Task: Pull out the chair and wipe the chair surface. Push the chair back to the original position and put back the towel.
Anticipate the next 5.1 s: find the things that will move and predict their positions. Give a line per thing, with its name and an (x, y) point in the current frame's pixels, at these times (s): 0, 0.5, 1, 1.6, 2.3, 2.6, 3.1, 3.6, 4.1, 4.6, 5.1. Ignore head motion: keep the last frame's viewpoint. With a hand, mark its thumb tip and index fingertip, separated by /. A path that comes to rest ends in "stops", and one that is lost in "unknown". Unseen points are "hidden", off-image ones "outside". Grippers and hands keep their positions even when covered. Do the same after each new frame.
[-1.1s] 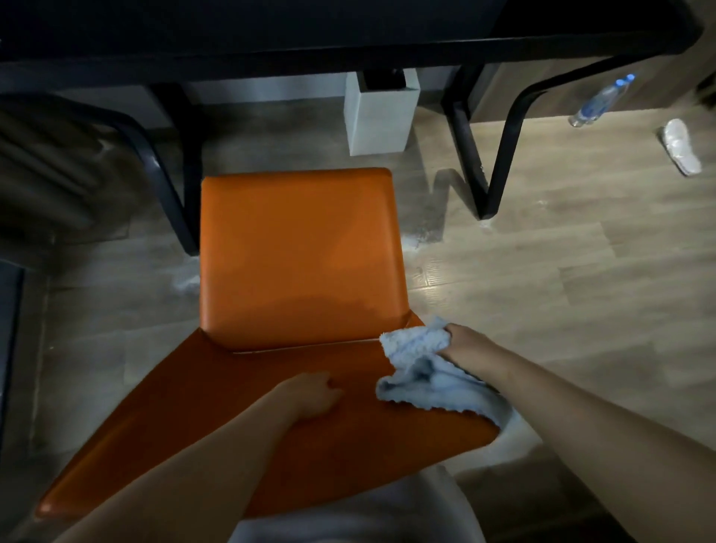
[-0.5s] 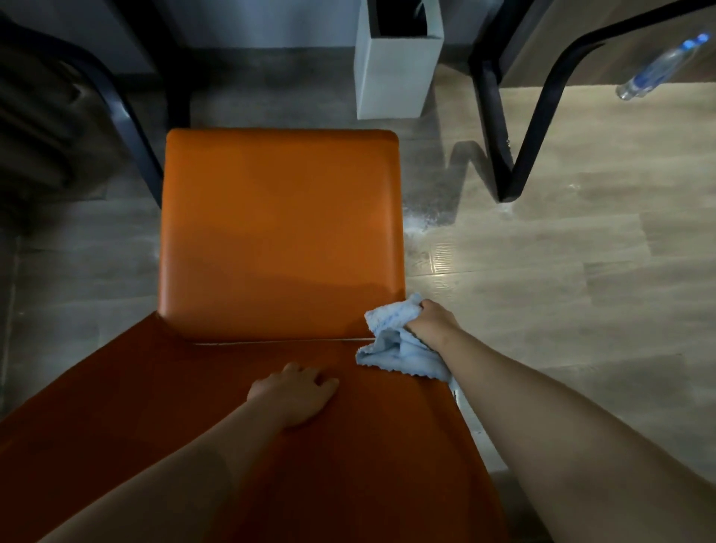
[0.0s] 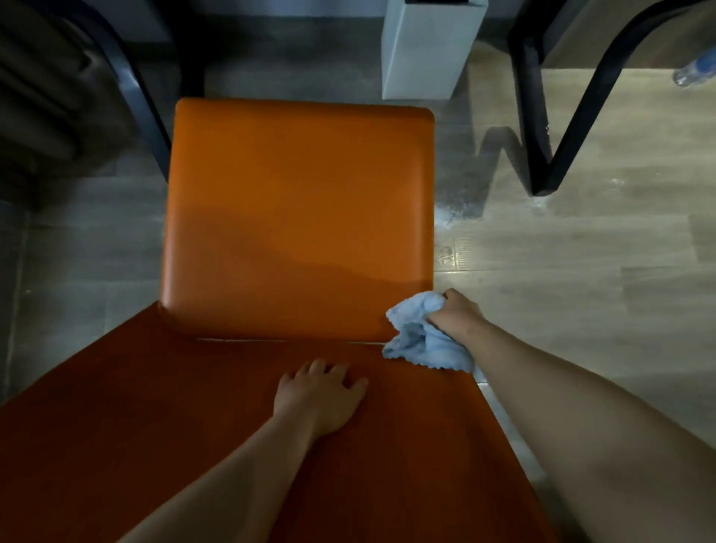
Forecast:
orange chair: (291, 325) (291, 325) (291, 325) (291, 325) (291, 325) (291, 325) (274, 320) (289, 240) (271, 91) (268, 53) (273, 57)
light blue towel: (423, 334) (425, 331) (446, 388) outside outside outside outside (389, 504) (325, 200) (322, 37) (322, 23)
left hand: (365, 375)/(348, 355) (368, 366)/(350, 352) (371, 388)/(353, 382) outside/(310, 521) outside outside outside/(63, 509) (121, 425)/(109, 375) (76, 87)/(78, 94) outside outside
right hand: (423, 313)/(436, 303) (421, 305)/(432, 303) (445, 360)/(453, 357) outside outside outside outside/(374, 537) (423, 407)/(423, 382) (332, 58)/(354, 95) outside outside

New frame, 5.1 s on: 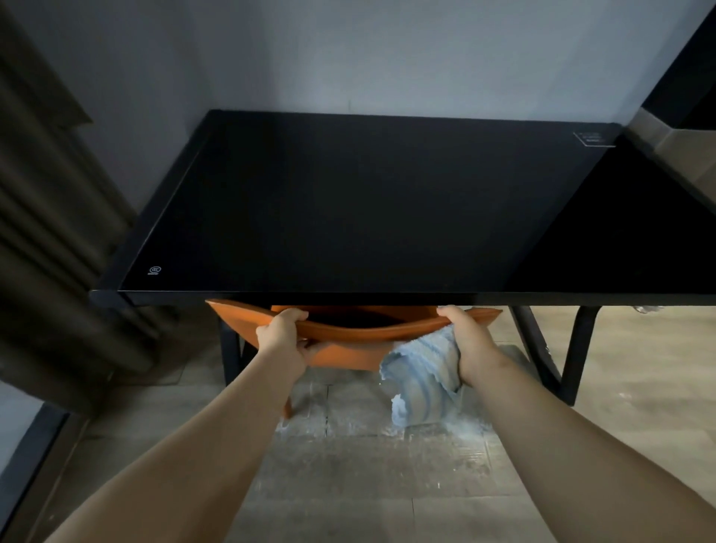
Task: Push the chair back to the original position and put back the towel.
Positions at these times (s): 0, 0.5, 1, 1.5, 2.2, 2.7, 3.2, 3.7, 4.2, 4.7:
orange chair: (352, 336) (432, 348) (432, 348) (432, 348) hidden hidden hidden hidden hidden hidden
light blue towel: (422, 377) (471, 399) outside outside outside outside outside outside outside outside
left hand: (309, 318)/(296, 314) (396, 332)/(368, 325) outside outside outside outside outside outside outside outside
right hand: (427, 309)/(427, 324) (487, 317)/(473, 339) outside outside outside outside outside outside outside outside

